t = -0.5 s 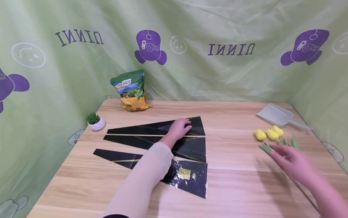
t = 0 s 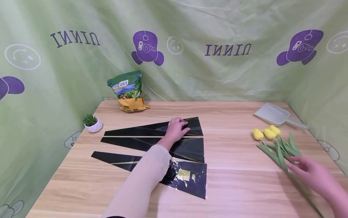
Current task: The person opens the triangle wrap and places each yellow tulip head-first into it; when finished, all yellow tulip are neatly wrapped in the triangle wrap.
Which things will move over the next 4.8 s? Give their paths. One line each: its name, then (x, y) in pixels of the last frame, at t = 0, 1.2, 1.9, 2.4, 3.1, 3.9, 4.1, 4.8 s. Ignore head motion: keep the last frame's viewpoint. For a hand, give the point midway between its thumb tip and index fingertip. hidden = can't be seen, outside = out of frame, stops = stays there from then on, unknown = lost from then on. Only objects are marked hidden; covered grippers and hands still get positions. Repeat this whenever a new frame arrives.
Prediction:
yellow tulip: (282, 168) (282, 168) (284, 168) (275, 156) (253, 123) (243, 107) (243, 104) (236, 106)
right hand: (289, 160) (290, 177) (290, 173) (280, 162) (254, 129) (243, 113) (242, 109) (232, 107)

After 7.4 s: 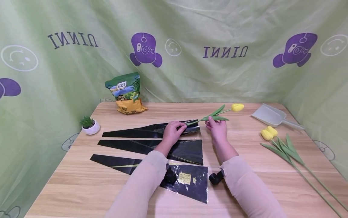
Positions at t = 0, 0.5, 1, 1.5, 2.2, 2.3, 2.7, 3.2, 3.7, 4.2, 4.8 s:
yellow tulip: (207, 119) (206, 119) (206, 120) (203, 121) (194, 124) (194, 124) (193, 124) (193, 124) (194, 125) (193, 125) (185, 126)
right hand: (212, 115) (223, 112) (224, 112) (220, 115) (210, 119) (209, 119) (208, 120) (216, 118) (223, 117) (224, 117) (215, 119)

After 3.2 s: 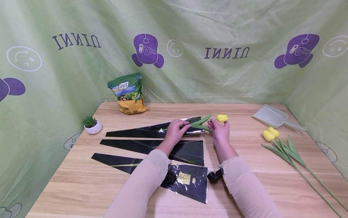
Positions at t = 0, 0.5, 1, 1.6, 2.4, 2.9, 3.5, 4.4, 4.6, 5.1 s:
yellow tulip: (194, 125) (195, 125) (194, 125) (186, 126) (173, 128) (169, 128) (165, 129) stops
left hand: (190, 124) (189, 125) (190, 124) (190, 124) (192, 124) (192, 125) (193, 125) (190, 128) (192, 135) (196, 151)
right hand: (217, 118) (224, 118) (225, 117) (216, 119) (204, 123) (202, 125) (197, 128) (209, 127) (217, 128) (250, 136)

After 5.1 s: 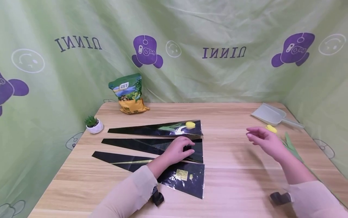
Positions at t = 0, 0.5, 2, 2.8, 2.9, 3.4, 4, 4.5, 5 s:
yellow tulip: (289, 160) (289, 160) (285, 153) (271, 119) (268, 119) (251, 121) (236, 127) (223, 133) (219, 135)
right hand: (248, 133) (285, 145) (296, 165) (254, 129) (251, 127) (236, 128) (220, 134) (209, 139) (205, 140)

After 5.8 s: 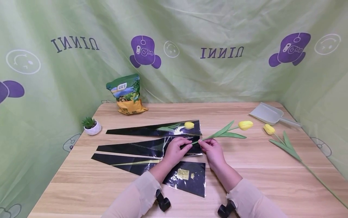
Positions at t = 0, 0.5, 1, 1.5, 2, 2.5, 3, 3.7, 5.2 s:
yellow tulip: (214, 136) (214, 135) (214, 135) (215, 136) (215, 137) (212, 139) (200, 142) (192, 144) (175, 147)
right hand: (200, 142) (211, 138) (229, 129) (242, 124) (247, 124) (241, 128) (229, 134) (221, 138) (206, 144)

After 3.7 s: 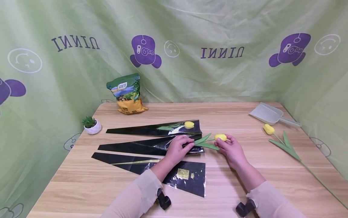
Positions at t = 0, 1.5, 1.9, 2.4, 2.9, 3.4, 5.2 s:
yellow tulip: (192, 144) (175, 146) (172, 146) (169, 145) (168, 146) (165, 141) (165, 141)
left hand: (194, 143) (196, 143) (196, 143) (197, 142) (196, 142) (196, 140) (195, 153)
right hand: (221, 138) (206, 143) (202, 143) (198, 144) (200, 144) (216, 143) unknown

